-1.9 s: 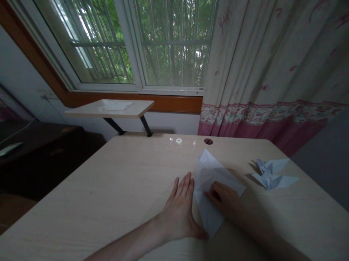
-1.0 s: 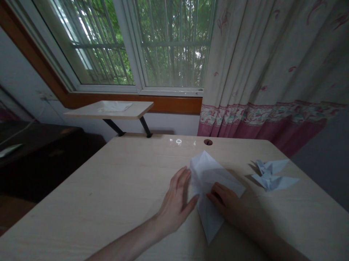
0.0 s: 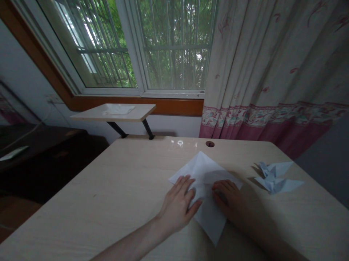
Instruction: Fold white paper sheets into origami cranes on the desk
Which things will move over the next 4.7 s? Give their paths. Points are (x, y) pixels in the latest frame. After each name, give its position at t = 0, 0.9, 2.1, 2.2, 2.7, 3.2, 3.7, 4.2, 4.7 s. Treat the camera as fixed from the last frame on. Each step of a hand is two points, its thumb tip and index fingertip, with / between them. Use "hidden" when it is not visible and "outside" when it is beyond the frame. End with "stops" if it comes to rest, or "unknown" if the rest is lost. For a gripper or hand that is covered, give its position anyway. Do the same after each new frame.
white paper sheet: (205, 188) (197, 186) (203, 187) (202, 188) (201, 187) (198, 189) (199, 193) (197, 196) (194, 194)
left hand: (199, 202)/(195, 198) (200, 208)/(188, 178) (201, 216)/(196, 182) (201, 216)/(196, 182) (200, 211)/(195, 180) (196, 194)/(191, 174) (185, 182)/(183, 167) (186, 185)/(188, 170) (191, 188)/(195, 180)
right hand: (217, 193)/(212, 192) (220, 186)/(222, 173) (227, 184)/(231, 167) (225, 185)/(232, 166) (221, 188)/(225, 170) (223, 192)/(215, 181) (227, 210)/(212, 190) (221, 217)/(207, 202) (210, 218)/(199, 198)

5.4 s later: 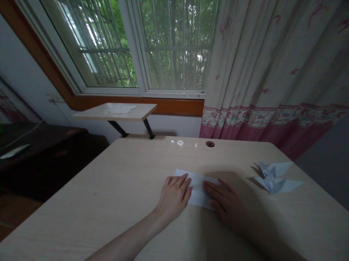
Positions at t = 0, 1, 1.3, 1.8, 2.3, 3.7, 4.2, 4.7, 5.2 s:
white paper sheet: (197, 191) (203, 195) (202, 195) (202, 196) (202, 196) (204, 193) (206, 197) (205, 199) (202, 193)
left hand: (191, 187)/(193, 181) (196, 200)/(202, 186) (198, 201)/(202, 183) (199, 202)/(201, 182) (199, 201)/(198, 180) (198, 205)/(201, 203) (192, 198)/(199, 194) (188, 190)/(193, 191) (188, 185)/(190, 172)
right hand: (211, 200)/(202, 188) (213, 197)/(203, 185) (210, 199)/(202, 182) (209, 200)/(204, 182) (209, 204)/(204, 182) (216, 203)/(207, 192) (226, 198)/(214, 194) (227, 193)/(218, 189) (219, 186)/(216, 176)

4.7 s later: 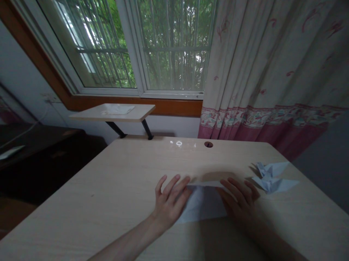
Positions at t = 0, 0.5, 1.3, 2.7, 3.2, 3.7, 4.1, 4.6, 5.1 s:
white paper sheet: (203, 199) (201, 193) (199, 189) (200, 188) (201, 191) (202, 195) (201, 198) (196, 197) (195, 198)
left hand: (186, 191)/(191, 192) (186, 186)/(188, 172) (192, 195)/(194, 181) (196, 214)/(197, 184) (197, 212)/(198, 186) (197, 213)/(201, 189) (188, 188)/(193, 177) (181, 180)/(182, 169) (183, 181)/(187, 175)
right hand: (225, 193)/(216, 190) (218, 186)/(214, 176) (219, 183)/(219, 172) (222, 184)/(216, 171) (233, 181)/(219, 175) (229, 186)/(215, 177) (222, 191)/(211, 182) (212, 200)/(203, 186) (209, 204)/(200, 191)

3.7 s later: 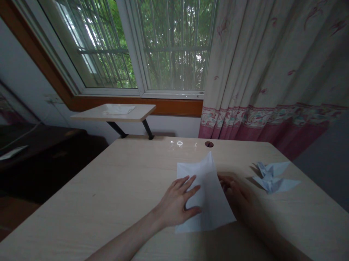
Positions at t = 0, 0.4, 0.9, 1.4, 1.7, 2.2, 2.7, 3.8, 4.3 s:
white paper sheet: (203, 194) (201, 198) (196, 197) (196, 198) (196, 198) (196, 198) (192, 198) (195, 183) (201, 182)
left hand: (198, 212)/(201, 188) (189, 187)/(193, 177) (181, 180)/(182, 169) (184, 180)/(188, 175) (188, 185)/(193, 177) (192, 192)/(197, 182) (190, 192)/(194, 180) (188, 184)/(191, 175) (186, 181)/(188, 178)
right hand: (229, 186)/(216, 176) (222, 191)/(211, 182) (213, 199)/(204, 186) (210, 204)/(201, 191) (208, 206)/(199, 193) (208, 206)/(198, 193) (205, 228)/(194, 207) (219, 202)/(208, 195) (225, 185)/(218, 181)

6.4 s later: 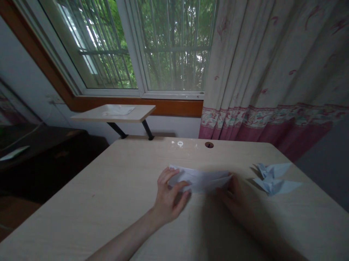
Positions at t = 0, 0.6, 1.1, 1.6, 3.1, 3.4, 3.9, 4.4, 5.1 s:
white paper sheet: (198, 180) (199, 186) (197, 185) (195, 197) (199, 178) (199, 177) (201, 179) (202, 181) (204, 189)
left hand: (184, 190)/(188, 186) (187, 201)/(188, 194) (169, 182)/(181, 184) (183, 205)/(182, 190) (180, 191)/(185, 182) (178, 187)/(179, 185) (183, 183)/(184, 184) (182, 187)/(189, 172) (187, 197)/(197, 192)
right hand: (220, 187)/(220, 181) (221, 191)/(218, 182) (221, 198)/(217, 187) unknown

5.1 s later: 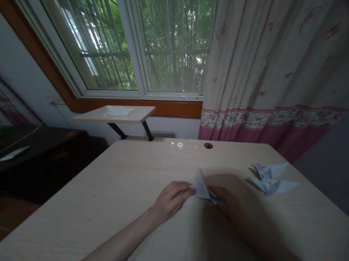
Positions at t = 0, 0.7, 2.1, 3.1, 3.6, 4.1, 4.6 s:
white paper sheet: (202, 189) (201, 196) (202, 191) (198, 194) (196, 192) (197, 195) (199, 197)
left hand: (186, 197)/(196, 192) (188, 200)/(196, 194) (186, 183)/(187, 182) (194, 203)/(198, 194) (200, 214)/(199, 190) (198, 215)/(199, 187) (196, 211)/(200, 189)
right hand: (216, 205)/(207, 190) (217, 206)/(207, 198) (222, 193)/(220, 179) (213, 199)/(200, 188) (214, 200)/(200, 185) (208, 200)/(200, 189) (208, 206)/(203, 197)

